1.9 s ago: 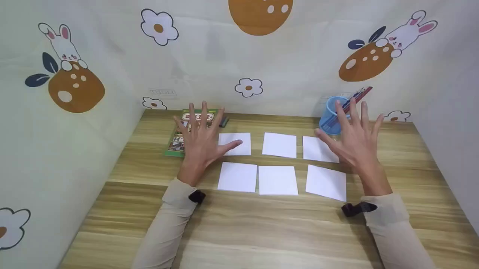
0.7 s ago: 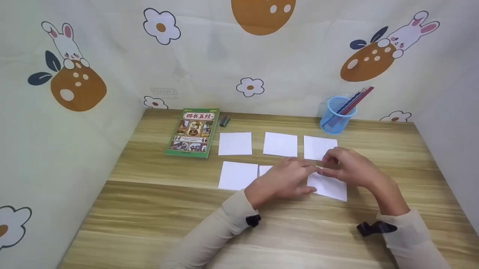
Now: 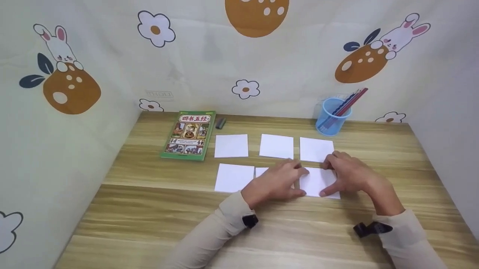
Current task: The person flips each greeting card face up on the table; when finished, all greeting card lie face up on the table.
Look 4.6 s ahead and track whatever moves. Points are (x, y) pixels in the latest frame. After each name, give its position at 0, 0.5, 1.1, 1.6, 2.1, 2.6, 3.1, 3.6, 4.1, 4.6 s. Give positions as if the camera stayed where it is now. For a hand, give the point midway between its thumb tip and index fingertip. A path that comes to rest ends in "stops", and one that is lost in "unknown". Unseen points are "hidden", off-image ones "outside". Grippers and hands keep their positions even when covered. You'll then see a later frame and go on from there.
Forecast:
sunflower greeting card: (320, 182) (319, 181) (320, 165) (322, 179) (321, 180) (320, 184) stops
pink carnation greeting card: (272, 180) (272, 180) (272, 180) (272, 180) (272, 180) (275, 181) (276, 181) (278, 179) (280, 157) (272, 158)
left hand: (304, 185) (304, 178) (302, 168) (302, 184) (295, 185) (267, 182) (266, 184) (268, 180) (274, 159) (265, 156)
right hand: (318, 183) (319, 175) (323, 171) (315, 183) (311, 178) (278, 179) (277, 183) (281, 171) (282, 147) (279, 150)

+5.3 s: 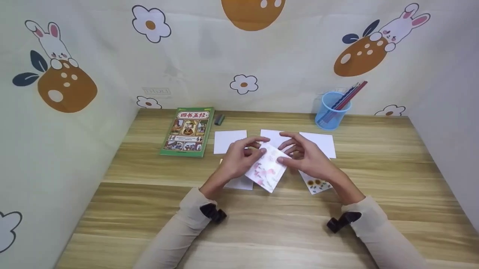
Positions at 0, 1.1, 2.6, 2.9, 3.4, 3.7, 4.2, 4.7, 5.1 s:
pink carnation greeting card: (268, 167) (278, 164) (278, 170) stops
plum blossom greeting card: (235, 174) (235, 174) (235, 174) (236, 174) (235, 171) (235, 172) (234, 172) (240, 151) (241, 152)
left hand: (263, 147) (263, 163) (252, 172) (238, 177) (236, 172) (235, 172) (235, 163) (239, 144) (238, 144)
right hand: (275, 150) (289, 163) (269, 168) (247, 174) (238, 174) (238, 174) (240, 165) (242, 144) (246, 139)

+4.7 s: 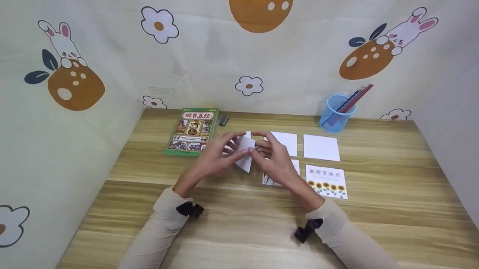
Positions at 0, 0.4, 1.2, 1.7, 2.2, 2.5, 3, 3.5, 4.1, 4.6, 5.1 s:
plum blossom greeting card: (244, 152) (245, 153) (244, 159) (250, 155) (239, 164) (233, 169) stops
left hand: (243, 145) (243, 145) (238, 141) (236, 141) (231, 157) (226, 162) (230, 160) (232, 158) (269, 156) (304, 152) (307, 159)
right hand: (246, 145) (250, 141) (248, 149) (249, 149) (250, 159) (244, 173) (244, 175) (248, 166) (307, 149) (324, 148) (325, 149)

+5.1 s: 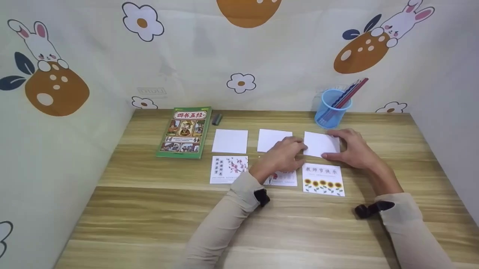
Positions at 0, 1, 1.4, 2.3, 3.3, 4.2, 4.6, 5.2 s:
calligraphy greeting card (桃李满天下): (322, 145) (321, 146) (320, 139) (318, 130) (320, 136) (319, 145) stops
left hand: (302, 157) (305, 153) (310, 144) (302, 131) (299, 146) (291, 146) (264, 144) (256, 143)
right hand: (321, 146) (323, 149) (320, 147) (324, 128) (326, 133) (315, 146) (302, 140) (284, 146)

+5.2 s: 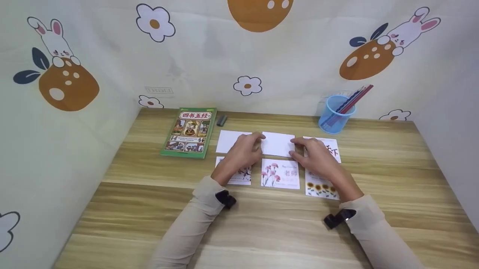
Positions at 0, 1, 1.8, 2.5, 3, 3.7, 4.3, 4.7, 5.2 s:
left hand: (260, 145) (266, 154) (263, 142) (265, 134) (266, 143) (268, 162) (258, 152) (231, 147) (228, 144)
right hand: (287, 149) (285, 154) (293, 141) (293, 137) (295, 136) (288, 156) (282, 154) (254, 156) (243, 157)

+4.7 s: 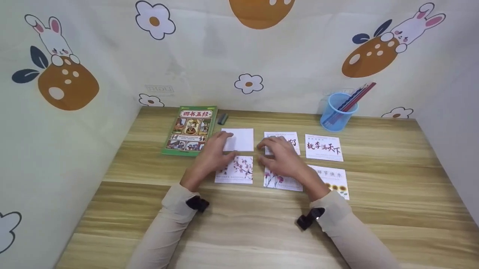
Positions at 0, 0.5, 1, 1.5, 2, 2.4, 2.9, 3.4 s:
calligraphy greeting card (师恩难忘): (237, 140) (237, 140) (243, 131) (243, 130) (242, 132) (245, 132) (240, 136) (239, 138)
left hand: (232, 146) (229, 142) (228, 130) (225, 131) (224, 130) (228, 131) (225, 139) (227, 143)
right hand: (255, 155) (245, 156) (252, 140) (254, 138) (254, 136) (255, 138) (248, 147) (245, 157)

